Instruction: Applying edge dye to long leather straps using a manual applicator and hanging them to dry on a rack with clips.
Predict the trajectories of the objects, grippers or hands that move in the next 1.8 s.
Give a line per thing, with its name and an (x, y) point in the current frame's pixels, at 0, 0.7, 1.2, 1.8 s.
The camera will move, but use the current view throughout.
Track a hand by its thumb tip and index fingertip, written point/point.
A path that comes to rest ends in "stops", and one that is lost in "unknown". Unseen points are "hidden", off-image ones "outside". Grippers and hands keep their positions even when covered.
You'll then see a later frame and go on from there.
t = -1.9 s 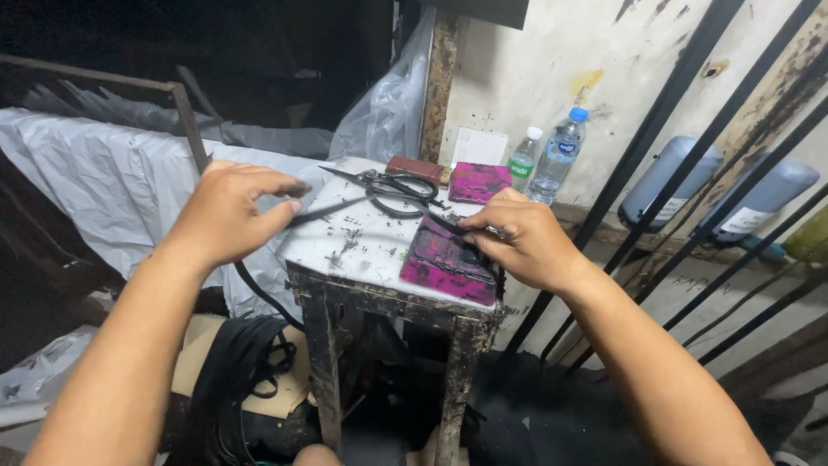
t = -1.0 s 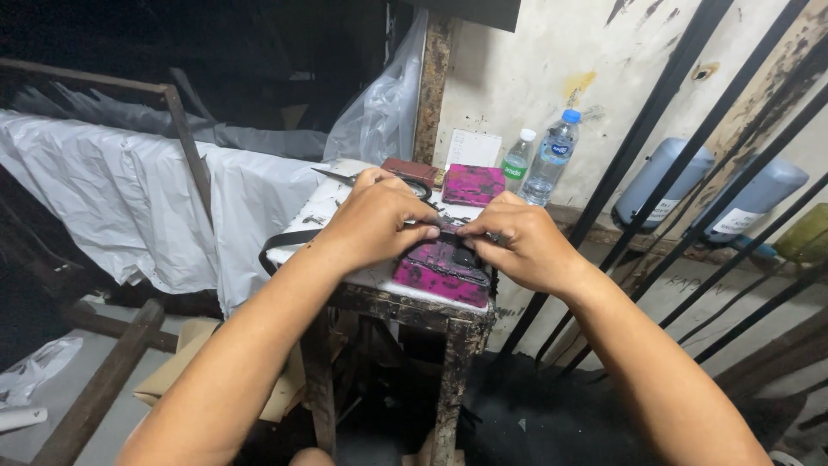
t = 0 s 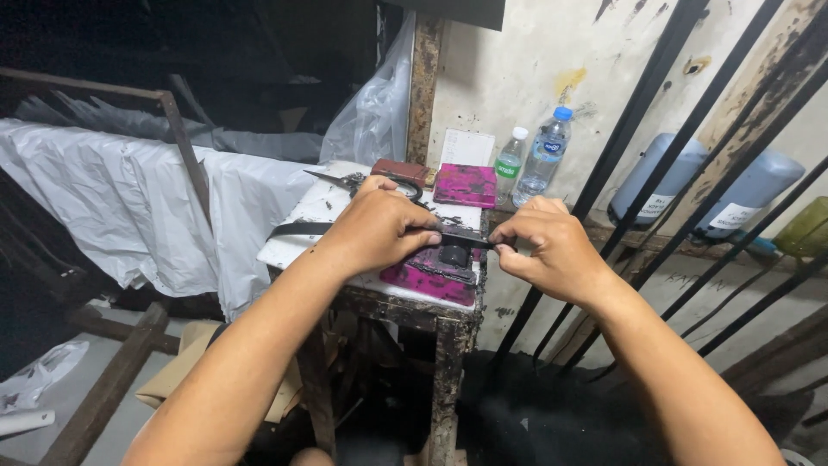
long black leather strap: (290, 229) (310, 218) (462, 245) (480, 250)
right hand: (499, 245)/(498, 244) (574, 264)/(574, 263) (651, 289)/(645, 281) (747, 315)/(745, 306)

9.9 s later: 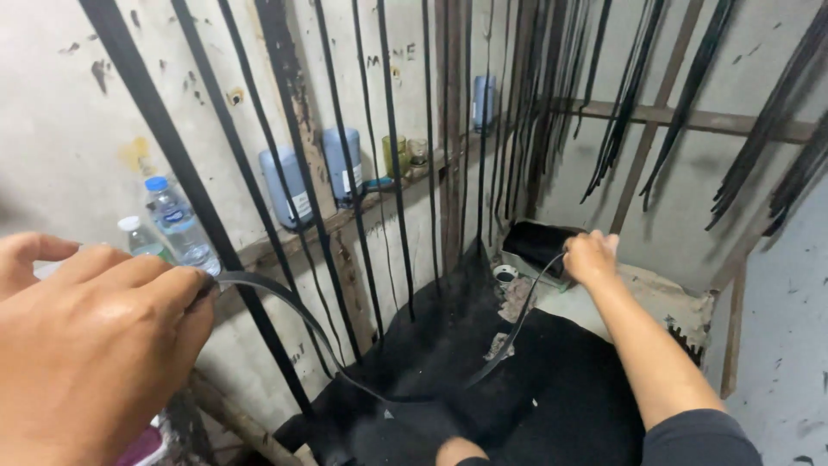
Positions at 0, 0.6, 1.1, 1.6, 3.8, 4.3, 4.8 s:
long black leather strap: (408, 404) (465, 330) (553, 180) (595, 148) (726, 49) (788, 18) outside
left hand: (193, 256)/(164, 330) (376, 132)/(354, 157) (533, 119)/(520, 132) (574, 95)/(559, 103) unknown
right hand: (574, 254)/(568, 261) (563, 303)/(552, 308) (550, 154)/(549, 145) (567, 112)/(566, 117) outside outside outside

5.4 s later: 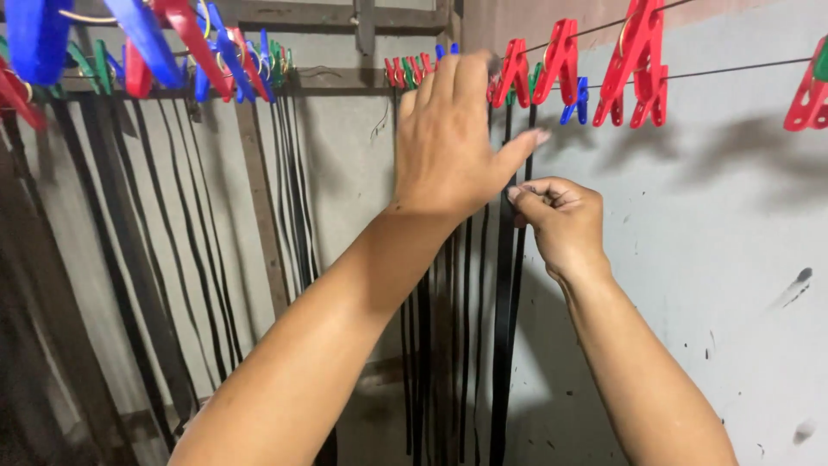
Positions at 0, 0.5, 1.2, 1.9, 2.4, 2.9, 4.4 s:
long black leather strap: (503, 317) (508, 299) (500, 282) (506, 271) (510, 267) (506, 265) (476, 276)
red plastic clip: (512, 73) (507, 67) (501, 55) (509, 53) (505, 62) (505, 62) (462, 64)
left hand: (540, 135)/(489, 70) (489, 89)/(497, 39) (503, 93)/(490, 33) (494, 38)/(501, 14) (490, 41)/(499, 27) (492, 43)/(505, 23) (379, 288)/(399, 262)
right hand: (514, 189)/(516, 193) (520, 174)/(522, 178) (511, 158)/(513, 161) (523, 147)/(528, 147) (530, 137)/(533, 138) (522, 134)/(522, 140) (481, 135)/(482, 114)

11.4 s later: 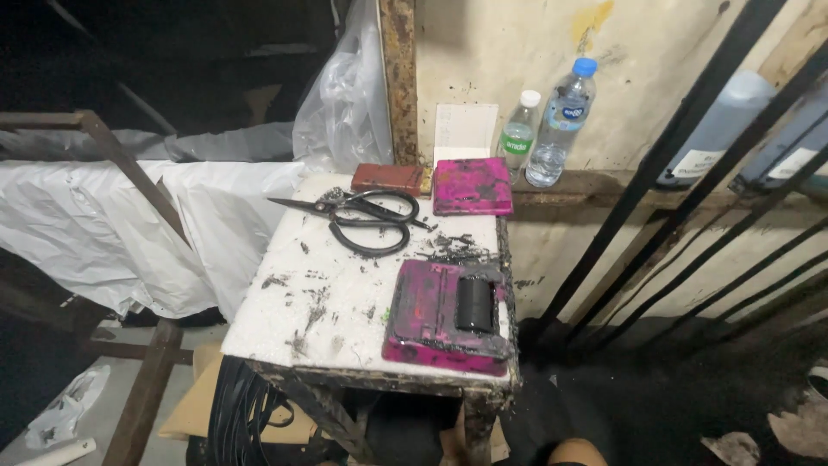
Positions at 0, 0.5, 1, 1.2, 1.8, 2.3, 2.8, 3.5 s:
long black leather strap: hidden hidden hidden hidden (288, 376) (281, 399) outside (295, 457)

